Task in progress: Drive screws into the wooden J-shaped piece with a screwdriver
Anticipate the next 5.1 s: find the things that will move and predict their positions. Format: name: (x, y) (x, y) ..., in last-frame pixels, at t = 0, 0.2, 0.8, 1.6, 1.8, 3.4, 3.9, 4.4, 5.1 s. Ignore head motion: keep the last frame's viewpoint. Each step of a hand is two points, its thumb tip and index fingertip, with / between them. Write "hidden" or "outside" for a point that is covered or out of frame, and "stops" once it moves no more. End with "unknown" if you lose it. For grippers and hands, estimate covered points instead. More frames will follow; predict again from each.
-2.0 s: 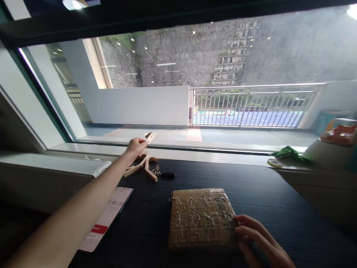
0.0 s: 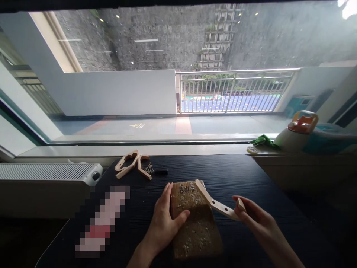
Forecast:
wooden J-shaped hook: (220, 207) (222, 205) (208, 208) (205, 242) (205, 242) hidden hidden (215, 221) (220, 203)
taped cardboard box: (195, 220) (199, 226) (195, 238) (195, 238) (195, 238) hidden hidden (191, 234) (189, 240)
left hand: (184, 211)/(171, 185) (187, 221)/(176, 189) (189, 250)/(192, 222) (185, 267)/(191, 259) (188, 260)/(191, 254) unknown
right hand: (237, 206)/(233, 198) (241, 205)/(236, 198) (216, 233)/(221, 231) (240, 226)/(236, 213) (230, 229)/(224, 212) unknown

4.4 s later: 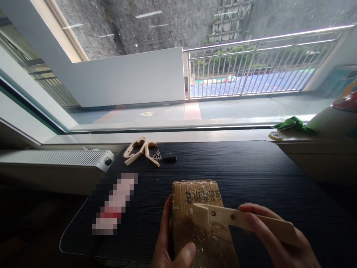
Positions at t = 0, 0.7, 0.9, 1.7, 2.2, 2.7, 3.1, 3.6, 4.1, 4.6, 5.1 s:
wooden J-shaped hook: (231, 217) (237, 197) (223, 192) (192, 183) (193, 188) (189, 177) (188, 184) (189, 183) (189, 188) (188, 189) (184, 189)
left hand: (188, 236)/(169, 200) (178, 217)/(171, 196) (177, 215)/(172, 196) (171, 181)/(171, 166) (174, 189)/(174, 177) (167, 177)/(166, 163) (167, 183)/(166, 170) (169, 181)/(169, 170) (169, 187)/(170, 175) (169, 190)/(170, 179) (165, 191)/(169, 180)
right hand: (247, 219)/(241, 211) (252, 193)/(245, 192) (236, 181)/(228, 185) (203, 174)/(205, 176) (203, 182)/(205, 184) (201, 171)/(206, 171) (202, 176)/(205, 177) (203, 174)/(205, 176) (202, 180)/(204, 181) (201, 182)/(203, 184) (156, 151)/(157, 150)

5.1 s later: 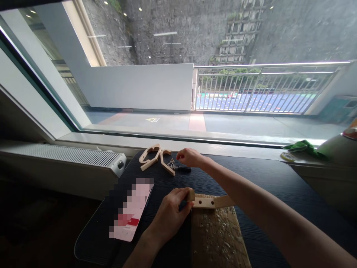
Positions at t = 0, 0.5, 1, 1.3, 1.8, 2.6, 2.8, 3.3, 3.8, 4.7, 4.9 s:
wooden J-shaped hook: (211, 203) (205, 201) (211, 202) (213, 205) (202, 208) (200, 209) (198, 206) (196, 199) (195, 198) (199, 200) (215, 209)
small metal screw: hidden hidden (182, 161) (202, 186) hidden hidden hidden hidden hidden hidden (204, 205)
left hand: (191, 202)/(194, 191) (189, 202)/(194, 192) (191, 202)/(194, 191) (192, 202)/(196, 193) (197, 205)/(198, 194) (196, 205)/(198, 192) (197, 209)/(191, 187) (201, 213)/(201, 202) (204, 208)/(201, 200) (204, 205)/(202, 203) (202, 206)/(202, 205)

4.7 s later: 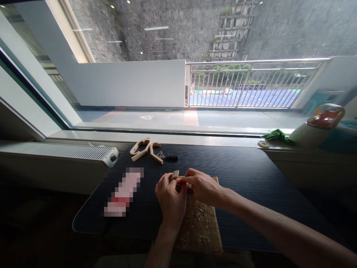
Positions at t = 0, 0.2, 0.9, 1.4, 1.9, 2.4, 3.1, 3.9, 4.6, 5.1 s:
wooden J-shaped hook: (178, 178) (192, 185) (194, 184) stops
black-handled screwdriver: (170, 158) (170, 158) (185, 153) (217, 174) (217, 175) (215, 171) (208, 176) (196, 172) stops
right hand: (187, 186)/(179, 186) (187, 169)/(181, 170) (189, 157)/(188, 153) (214, 181)/(213, 176) (216, 181)/(214, 175) (216, 175)/(215, 173) (207, 179)/(205, 176) (195, 175)/(193, 176) stops

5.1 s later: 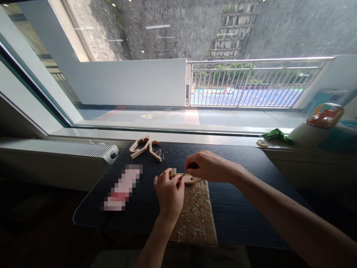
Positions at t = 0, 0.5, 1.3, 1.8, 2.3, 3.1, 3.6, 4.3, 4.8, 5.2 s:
wooden J-shaped hook: (190, 179) (191, 179) (186, 177) (188, 179) (178, 177) (176, 168) (174, 169) (180, 174) (184, 178) (183, 177)
black-handled screwdriver: (191, 167) (187, 166) (202, 162) (203, 171) (186, 173) (214, 171) (219, 174) (224, 177) (226, 179) (228, 181)
small metal screw: (181, 177) (181, 177) hidden hidden hidden (206, 174) (211, 177) (214, 180) (216, 182) (218, 185)
left hand: (182, 179)/(183, 176) (181, 178)/(182, 175) (177, 170)/(177, 169) (180, 179)/(183, 177) (182, 179)/(182, 176) (168, 170)/(170, 168) (163, 172)/(166, 170) (167, 177)/(173, 175) (171, 179)/(178, 180) (171, 175)/(164, 170)
right hand: (190, 171)/(188, 173) (189, 168)/(186, 172) (200, 163)/(196, 163) (205, 172)/(200, 172) (182, 178)/(186, 182) (209, 174)/(211, 180) (212, 177)/(214, 182) (218, 179)/(220, 185) (220, 182)/(223, 188) (222, 185)/(225, 191)

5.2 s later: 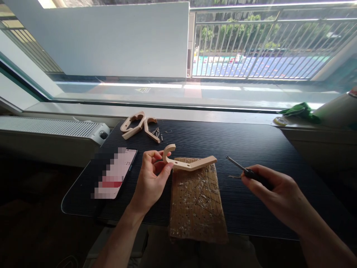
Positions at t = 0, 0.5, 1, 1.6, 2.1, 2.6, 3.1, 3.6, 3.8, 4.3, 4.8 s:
wooden J-shaped hook: (187, 166) (170, 170) (181, 203) (195, 207) (184, 242) outside (205, 206) (214, 199) (213, 196) (215, 209) (212, 213)
taped cardboard box: (197, 198) (197, 198) (191, 197) (191, 195) (202, 188) (208, 187) stops
black-handled screwdriver: (249, 173) (256, 174) (264, 178) (234, 190) (241, 148) (232, 170) (264, 170) (241, 154) (246, 150) (251, 162) (240, 171)
small metal screw: (235, 176) (241, 177) (248, 181) (238, 166) (231, 155) (221, 176) (246, 176) (227, 156) (228, 152) (233, 164) (226, 175)
left hand: (171, 164)/(162, 157) (157, 154)/(155, 150) (170, 177)/(171, 178) (169, 192)/(173, 194) (166, 224)/(170, 220) (172, 238)/(175, 240) (180, 192)/(184, 194) (191, 195)/(191, 190) (188, 199)/(188, 185) (186, 213)/(187, 200) (187, 220)/(188, 205)
right hand: (242, 178)/(243, 184) (250, 178)/(252, 186) (256, 179)/(251, 185) (231, 192)/(229, 201) (235, 156)/(236, 164) (229, 174)/(232, 183) (257, 177)/(253, 184) (235, 157)/(234, 165) (238, 155)/(237, 163) (242, 165)/(244, 174) (233, 177)/(233, 183)

